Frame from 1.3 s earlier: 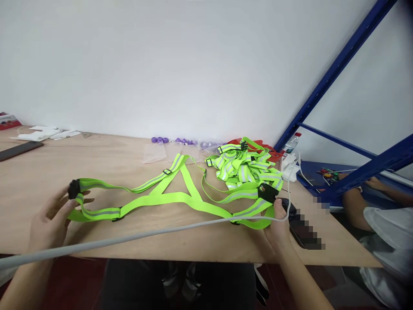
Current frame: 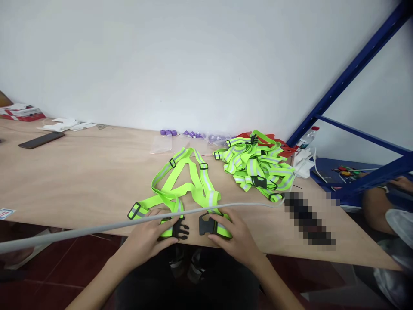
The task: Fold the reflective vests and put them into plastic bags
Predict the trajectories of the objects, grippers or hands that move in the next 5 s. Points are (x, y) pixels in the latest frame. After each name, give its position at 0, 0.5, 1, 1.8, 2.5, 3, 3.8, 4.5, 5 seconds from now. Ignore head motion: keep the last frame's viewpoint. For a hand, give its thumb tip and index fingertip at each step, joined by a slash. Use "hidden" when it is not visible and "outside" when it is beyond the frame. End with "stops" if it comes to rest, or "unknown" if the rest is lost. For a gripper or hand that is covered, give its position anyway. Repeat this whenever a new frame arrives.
neon green reflective strap vest: (186, 194) (188, 195) (187, 195) (187, 195) (195, 201) (194, 201) (197, 197) (196, 197) (194, 193)
left hand: (175, 236)/(181, 216) (183, 234)/(186, 214) (186, 234)/(188, 214) (189, 237)/(189, 212) (166, 232)/(173, 205) (150, 227)/(158, 209) (157, 225)/(165, 205) (151, 219)/(159, 202) (140, 209)/(145, 198)
right hand: (211, 232)/(209, 216) (209, 235)/(210, 218) (208, 233)/(209, 217) (208, 234)/(208, 215) (228, 245)/(231, 209) (240, 239)/(233, 217) (236, 221)/(233, 206) (241, 230)/(236, 210) (253, 216)/(249, 202)

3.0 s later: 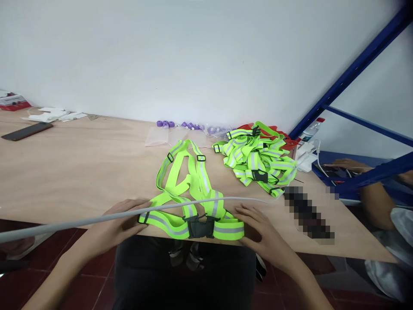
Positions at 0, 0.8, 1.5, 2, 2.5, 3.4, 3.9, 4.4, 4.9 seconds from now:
neon green reflective strap vest: (192, 196) (195, 192) (194, 192) (191, 188) (201, 185) (202, 194) (199, 195) (200, 196) (204, 193)
left hand: (146, 223)/(154, 204) (153, 222)/(161, 201) (146, 216)/(155, 198) (134, 206)/(140, 194) (155, 200)/(164, 187) (147, 222)/(158, 198) (211, 251)/(221, 221) (221, 258)/(224, 220) (215, 259)/(222, 223)
right hand: (239, 234)/(232, 212) (236, 217)/(233, 201) (240, 225)/(236, 205) (254, 212)/(249, 197) (265, 211)/(260, 197) (263, 235)/(254, 211) (230, 195)/(218, 186) (203, 158)/(207, 162) (220, 129)/(225, 136)

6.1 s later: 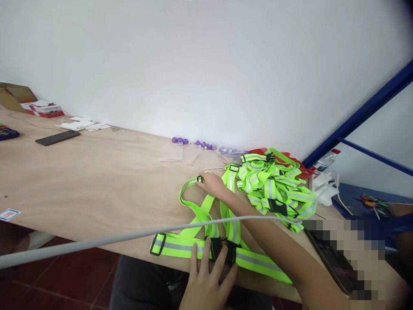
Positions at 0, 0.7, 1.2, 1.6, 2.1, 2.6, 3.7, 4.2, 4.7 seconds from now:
left hand: (232, 309)/(237, 264) (232, 298)/(238, 265) (233, 275)/(237, 263) (230, 269)/(236, 258) (247, 303)/(243, 253) (242, 305)/(243, 256) (223, 273)/(232, 260) (229, 283)/(235, 267) (196, 172)/(197, 170)
right hand: (197, 182)/(199, 179) (208, 160)/(205, 156) (210, 160)/(206, 156) (206, 166)/(205, 160) (231, 172)/(228, 164) (235, 162)/(230, 158) (230, 166)/(225, 164) (224, 172)/(221, 169) (214, 168)/(213, 164)

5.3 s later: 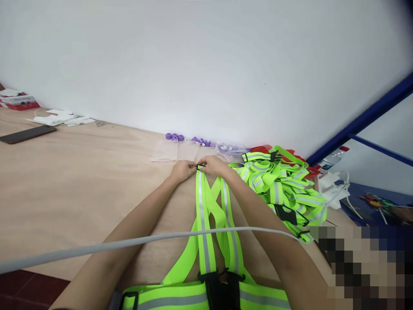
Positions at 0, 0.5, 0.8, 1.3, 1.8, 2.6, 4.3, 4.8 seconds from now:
neon green reflective strap vest: (215, 245) (215, 245) (214, 246) (215, 241) (215, 240) (215, 236) (212, 234) (212, 234)
left hand: (195, 168)/(198, 167) (198, 166)/(201, 165) (197, 164)/(200, 165) (202, 167)/(203, 168) (203, 191)/(196, 199) unknown
right hand: (201, 169)/(196, 166) (203, 169)/(198, 164) (203, 171)/(197, 166) (204, 171)/(200, 165) (204, 168)/(200, 162) (204, 161)/(199, 154) (204, 165)/(199, 161) (192, 161)/(193, 158)

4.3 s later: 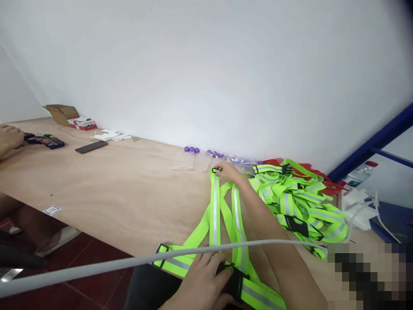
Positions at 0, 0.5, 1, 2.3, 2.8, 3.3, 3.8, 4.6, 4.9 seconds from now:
neon green reflective strap vest: (223, 234) (223, 236) (222, 237) (227, 240) (227, 236) (226, 238) (227, 239) stops
left hand: (233, 299)/(232, 272) (239, 308)/(232, 274) (241, 302)/(232, 274) (172, 275)/(183, 248) (214, 284)/(215, 261) (207, 284)/(213, 253) (163, 271)/(177, 244) (162, 270)/(176, 246) (166, 265)/(181, 240)
right hand: (217, 174)/(212, 170) (206, 170)/(207, 168) (207, 171)/(208, 167) (254, 289)/(250, 269) (251, 290)/(250, 271) (265, 296)/(261, 267) outside/(302, 287) outside/(300, 285) outside/(297, 279)

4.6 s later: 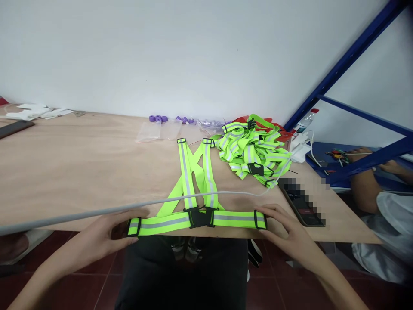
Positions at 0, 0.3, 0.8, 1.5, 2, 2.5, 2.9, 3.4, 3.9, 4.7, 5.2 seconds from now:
neon green reflective strap vest: (197, 191) (198, 193) (197, 193) (198, 191) (200, 186) (201, 189) (200, 193) (199, 203) (173, 215) (201, 39) (199, 130)
left hand: (136, 235)/(148, 211) (139, 229)/(152, 205) (140, 228)/(153, 209) (142, 222)/(151, 202) (138, 215)/(147, 196) (131, 219)/(140, 198) (136, 228)/(145, 207) (122, 250)/(133, 242) (106, 186)/(89, 198) outside (112, 23)/(109, 53)
right hand: (260, 225)/(253, 209) (259, 223)/(251, 205) (271, 223)/(259, 205) (254, 226)/(246, 209) (271, 220)/(259, 205) (276, 227)/(266, 209) (269, 238)/(258, 225) (276, 253)/(263, 245) (222, 203)/(218, 201) outside (288, 55)/(293, 58)

